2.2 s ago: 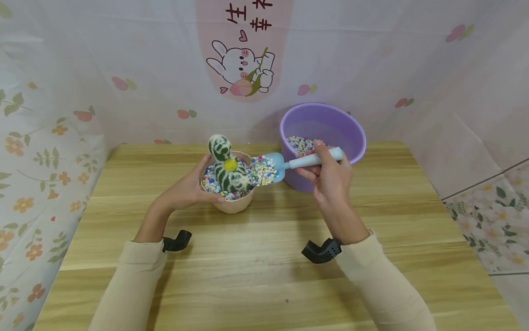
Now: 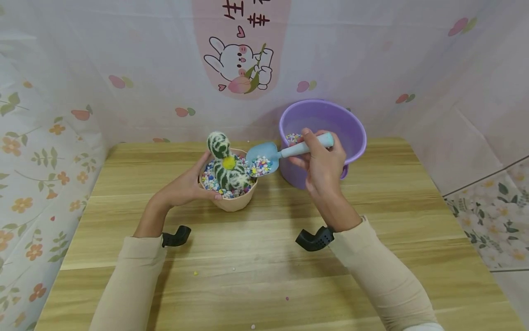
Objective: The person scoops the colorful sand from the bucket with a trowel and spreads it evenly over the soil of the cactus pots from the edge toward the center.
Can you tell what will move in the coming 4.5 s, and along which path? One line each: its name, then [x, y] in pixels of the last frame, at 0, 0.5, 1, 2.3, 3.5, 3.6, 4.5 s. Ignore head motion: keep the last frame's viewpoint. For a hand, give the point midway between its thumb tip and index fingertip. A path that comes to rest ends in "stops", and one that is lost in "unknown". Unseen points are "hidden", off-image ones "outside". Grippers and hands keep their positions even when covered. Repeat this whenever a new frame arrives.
light blue trowel: [286, 153] [283, 150] [283, 149] [302, 127] [342, 113] [341, 113] [326, 118]
right hand: [312, 132] [304, 130] [302, 130] [325, 104] [369, 85] [367, 85] [343, 95]

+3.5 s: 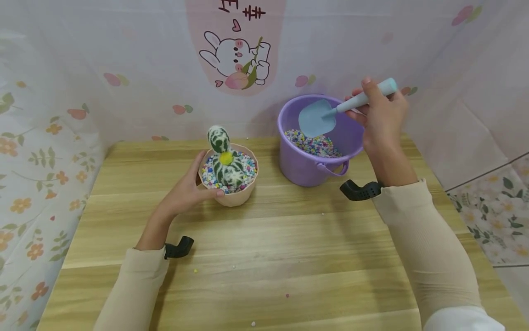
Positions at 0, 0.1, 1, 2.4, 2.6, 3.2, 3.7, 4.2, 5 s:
light blue trowel: [341, 108] [340, 108] [325, 113] [322, 122] [326, 119] [332, 114] [326, 108] [311, 110] [293, 115]
right hand: [369, 78] [367, 78] [343, 90] [348, 96] [355, 93] [364, 89] [361, 84] [345, 83] [322, 87]

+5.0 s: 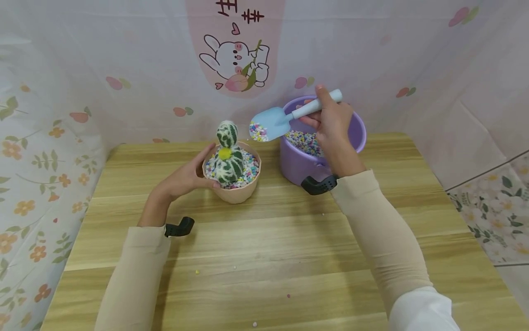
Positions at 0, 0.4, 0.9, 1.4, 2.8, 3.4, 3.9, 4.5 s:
light blue trowel: [293, 116] [289, 117] [285, 120] [280, 122] [305, 105] [330, 96] [333, 106] [328, 119]
cactus in a peach pot: [232, 169] [233, 169] [233, 168] [233, 167] [234, 166] [235, 164] [236, 159] [240, 153]
left hand: [219, 162] [221, 161] [221, 160] [221, 160] [226, 166] [230, 161] [229, 154] [234, 147]
right hand: [321, 88] [314, 89] [307, 88] [297, 90] [333, 73] [360, 66] [356, 72] [342, 87]

